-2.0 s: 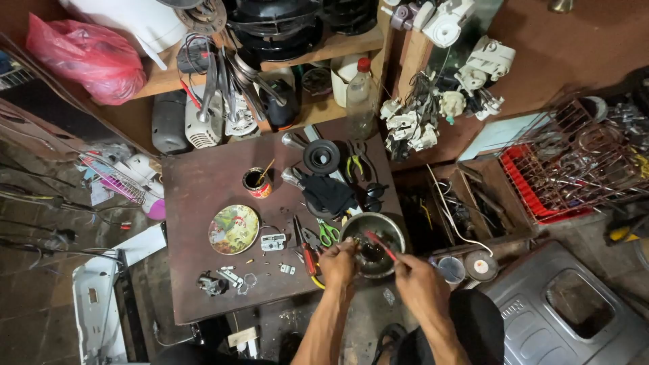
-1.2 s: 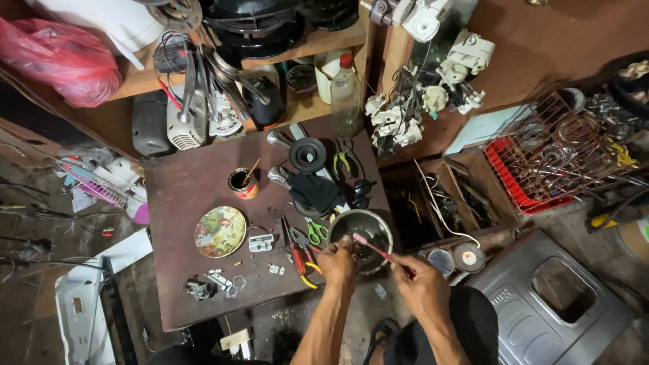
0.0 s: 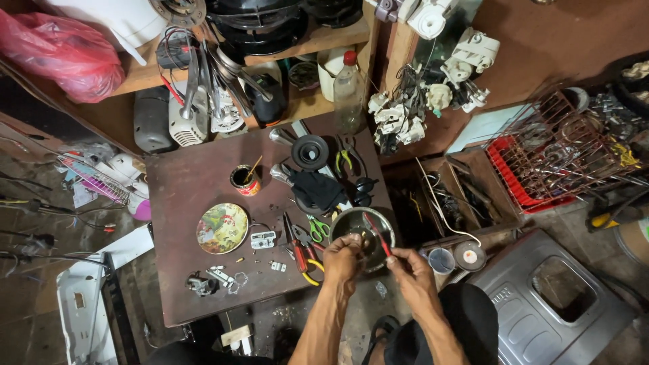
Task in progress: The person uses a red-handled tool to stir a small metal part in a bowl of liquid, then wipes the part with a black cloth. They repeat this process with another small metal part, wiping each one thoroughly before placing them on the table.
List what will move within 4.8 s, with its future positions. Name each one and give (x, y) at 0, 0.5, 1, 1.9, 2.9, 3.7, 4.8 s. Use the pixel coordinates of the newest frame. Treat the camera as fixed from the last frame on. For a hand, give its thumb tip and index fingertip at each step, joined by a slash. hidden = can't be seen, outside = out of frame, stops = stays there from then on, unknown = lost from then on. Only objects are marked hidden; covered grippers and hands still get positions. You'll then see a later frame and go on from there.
small brass part: (363, 241) (364, 241) (357, 236) (350, 237) hidden (357, 239) (357, 244)
left hand: (359, 236)/(358, 238) (360, 236)/(360, 235) (360, 240)/(355, 232) (358, 239)/(352, 233) (351, 253)/(344, 227) (351, 261)/(352, 229) (358, 246)/(347, 231)

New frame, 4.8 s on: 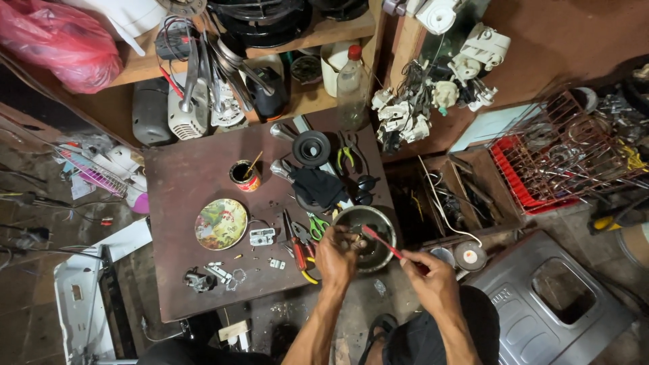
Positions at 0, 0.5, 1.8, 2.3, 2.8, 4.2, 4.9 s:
small brass part: (359, 243) (355, 243) (357, 247) (350, 238) (376, 237) hidden hidden
clear plastic bottle with red cap: (353, 90) (353, 90) (350, 75) (372, 115) (484, 216) (468, 182) (465, 186)
left hand: (360, 246)/(349, 230) (362, 246)/(348, 232) (362, 248)/(352, 233) (351, 241)/(354, 235) (368, 251)/(380, 236) (378, 243)/(384, 237) (380, 242)/(384, 238)
right hand: (403, 263)/(401, 255) (398, 267)/(396, 258) (339, 97)/(386, 60) (361, 139)/(396, 108) (475, 241)/(435, 212) (449, 215)/(407, 204) (450, 218)/(404, 208)

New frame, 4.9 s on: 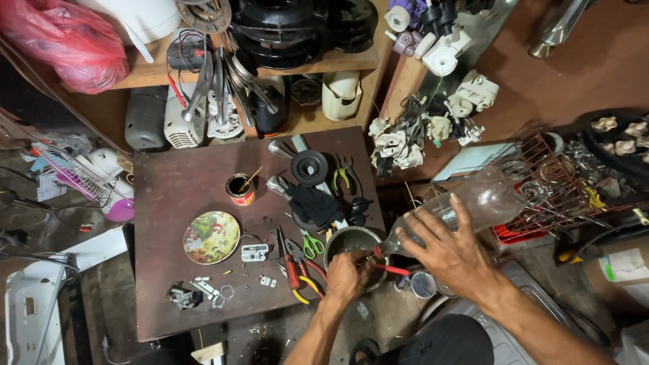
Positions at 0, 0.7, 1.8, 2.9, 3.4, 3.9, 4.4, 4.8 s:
small brass part: hidden hidden hidden (378, 244) (335, 265) (297, 283) (264, 300) outside
clear plastic bottle with red cap: (456, 213) (406, 206) (352, 105) (350, 113) stops
black cloth: (315, 204) (315, 204) (315, 204) (315, 204) (315, 204) (315, 204) (328, 237) (330, 363)
left hand: (371, 263)/(375, 260) (353, 261)/(355, 264) (370, 277)/(363, 271) (381, 244)/(378, 234) (346, 271)/(351, 267) (304, 275)/(301, 273) (253, 305)/(267, 296) outside
right hand: (440, 242)/(399, 231) (391, 232)/(432, 186) (332, 118)/(364, 113) (466, 295)/(477, 285) (441, 277)/(445, 268) (319, 217)/(323, 211) (348, 234)/(351, 230) outside/(324, 339)

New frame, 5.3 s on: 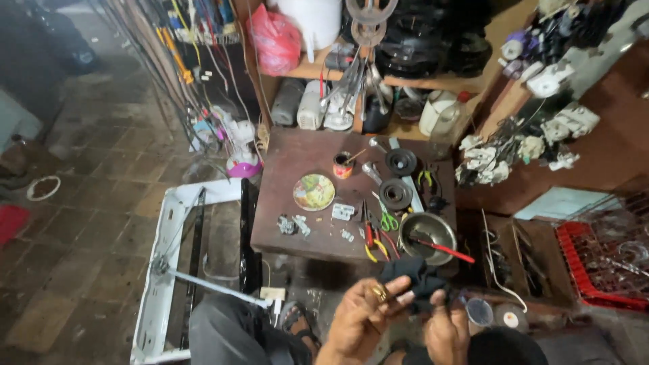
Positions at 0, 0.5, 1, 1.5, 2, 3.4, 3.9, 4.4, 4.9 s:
small brass part: (379, 294) (380, 296) (375, 289) hidden hidden hidden (371, 317) (359, 308) (354, 306)
black cloth: (416, 282) (410, 297) (404, 293) (375, 297) (366, 302) (372, 304) (375, 311) stops
left hand: (390, 311)/(374, 309) (388, 298)/(383, 297) (373, 290)/(371, 289) (355, 295)/(371, 323) (355, 310)/(355, 287) (342, 288)/(339, 278) (357, 299)/(357, 290) (355, 304)/(356, 297) (350, 300)/(350, 292)
right hand: (442, 294)/(434, 288) (419, 321)/(415, 305) (418, 299)/(417, 308) (374, 301)/(377, 290) (356, 299)/(354, 281) (375, 308)/(383, 300) (374, 327)/(386, 311) (375, 321)/(378, 308) (366, 322)/(371, 313)

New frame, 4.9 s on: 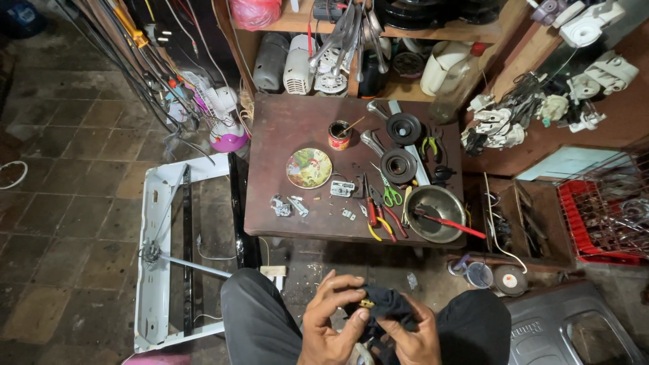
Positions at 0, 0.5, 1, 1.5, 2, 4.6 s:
small brass part: (366, 303) (368, 305) (370, 308) (376, 310) (382, 313) (320, 274)
black cloth: (385, 307) (389, 305) (389, 307) (391, 308) (399, 311) (333, 285)
left hand: (364, 308)/(363, 296) (373, 313)/(374, 299) (369, 312)/(367, 297) (378, 317)/(374, 306) (385, 323)/(376, 309) (315, 275)/(315, 275)
right hand: (378, 312)/(382, 302) (382, 313)/(391, 293) (395, 306)/(398, 289) (383, 314)/(398, 297) (411, 301)/(410, 286) (358, 136)/(358, 132)

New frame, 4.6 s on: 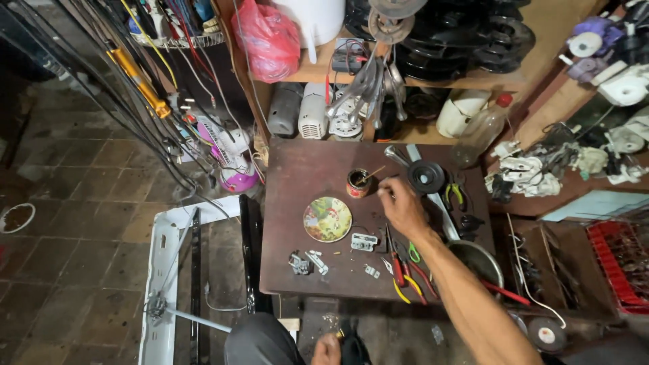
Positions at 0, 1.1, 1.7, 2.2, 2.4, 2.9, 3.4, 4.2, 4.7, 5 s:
small brass part: (339, 334) (345, 315) (408, 330) (390, 330) (408, 332) (377, 320) (381, 337) (407, 363) (401, 359) outside
black cloth: (353, 347) outside outside outside outside outside outside outside outside outside
left hand: (333, 336)/(333, 334) (337, 314)/(352, 328) (403, 335)/(405, 338) (384, 335)/(390, 336) (402, 335)/(408, 343) (370, 323)/(374, 327) (373, 340)/(377, 341) outside/(407, 361) (404, 361)/(403, 355) outside/(406, 361)
right hand: (381, 192)/(381, 187) (443, 361)/outside (424, 359)/outside (443, 337)/(436, 337) outside/(416, 344) outside outside outside/(428, 364) outside outside

